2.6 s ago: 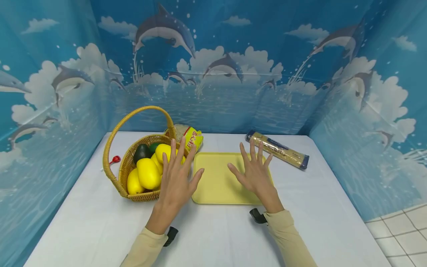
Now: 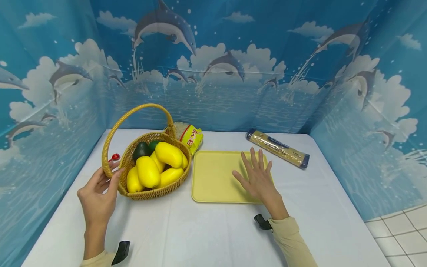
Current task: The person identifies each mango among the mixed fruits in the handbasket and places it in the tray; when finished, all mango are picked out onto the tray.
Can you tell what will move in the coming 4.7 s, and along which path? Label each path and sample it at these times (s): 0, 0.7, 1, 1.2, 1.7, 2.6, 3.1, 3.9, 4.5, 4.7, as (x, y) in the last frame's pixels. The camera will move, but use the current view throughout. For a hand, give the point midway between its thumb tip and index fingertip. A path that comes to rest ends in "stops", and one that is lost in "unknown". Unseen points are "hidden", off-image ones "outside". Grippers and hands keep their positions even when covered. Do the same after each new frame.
yellow mango: (169, 154) (169, 154) (169, 154) (169, 154) (169, 154) (169, 154) (167, 153) (167, 154) (180, 150) (190, 151)
right hand: (245, 162) (244, 164) (244, 164) (244, 163) (227, 153) (182, 151) (175, 149) (173, 148) (187, 144) (199, 145)

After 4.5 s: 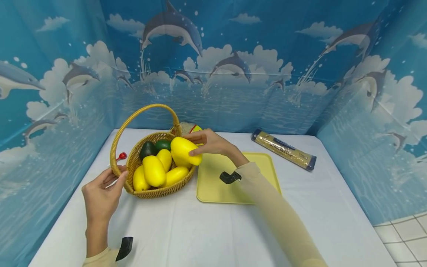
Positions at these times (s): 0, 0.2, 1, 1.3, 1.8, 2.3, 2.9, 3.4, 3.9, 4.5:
yellow mango: (186, 151) (197, 152) (215, 162) stops
right hand: (193, 144) (204, 146) (222, 156) (221, 157) (219, 158) (220, 156) (223, 157) (224, 159) (227, 154) (213, 146)

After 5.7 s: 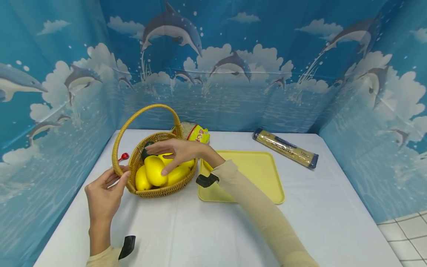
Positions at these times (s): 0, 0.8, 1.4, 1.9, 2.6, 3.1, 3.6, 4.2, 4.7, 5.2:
yellow mango: (155, 171) (155, 171) (155, 171) (154, 171) (176, 161) (207, 154) (230, 155) (232, 160) stops
right hand: (161, 160) (158, 159) (156, 161) (158, 162) (180, 151) (214, 146) (238, 147) (239, 151) stops

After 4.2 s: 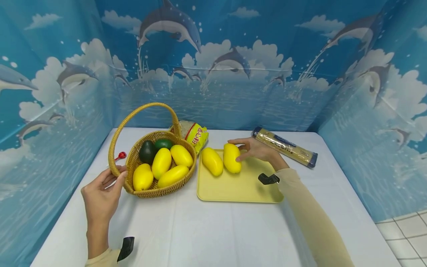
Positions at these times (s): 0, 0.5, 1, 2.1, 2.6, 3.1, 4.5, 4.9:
right hand: (239, 150) (238, 150) (239, 150) (242, 149) (236, 140) (202, 142) (148, 171) (148, 175)

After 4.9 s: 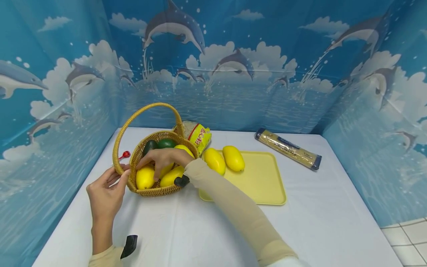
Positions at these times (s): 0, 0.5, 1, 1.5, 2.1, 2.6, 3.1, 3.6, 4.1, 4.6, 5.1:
yellow mango: (145, 177) (143, 177) (141, 173) (147, 167) (182, 156) (213, 153) (242, 147) (254, 155) (252, 159) stops
right hand: (151, 174) (150, 178) (149, 173) (156, 168) (190, 157) (219, 145) (251, 136) (262, 146) (261, 149) stops

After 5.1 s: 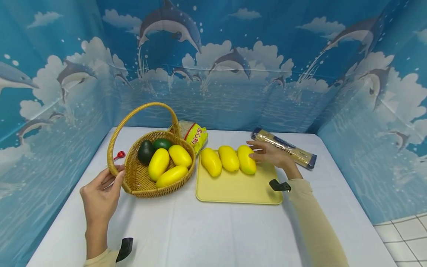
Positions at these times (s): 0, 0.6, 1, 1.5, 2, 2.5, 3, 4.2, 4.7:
right hand: (255, 149) (256, 150) (258, 150) (257, 151) (256, 150) (258, 151) (261, 146) (177, 152) (164, 156)

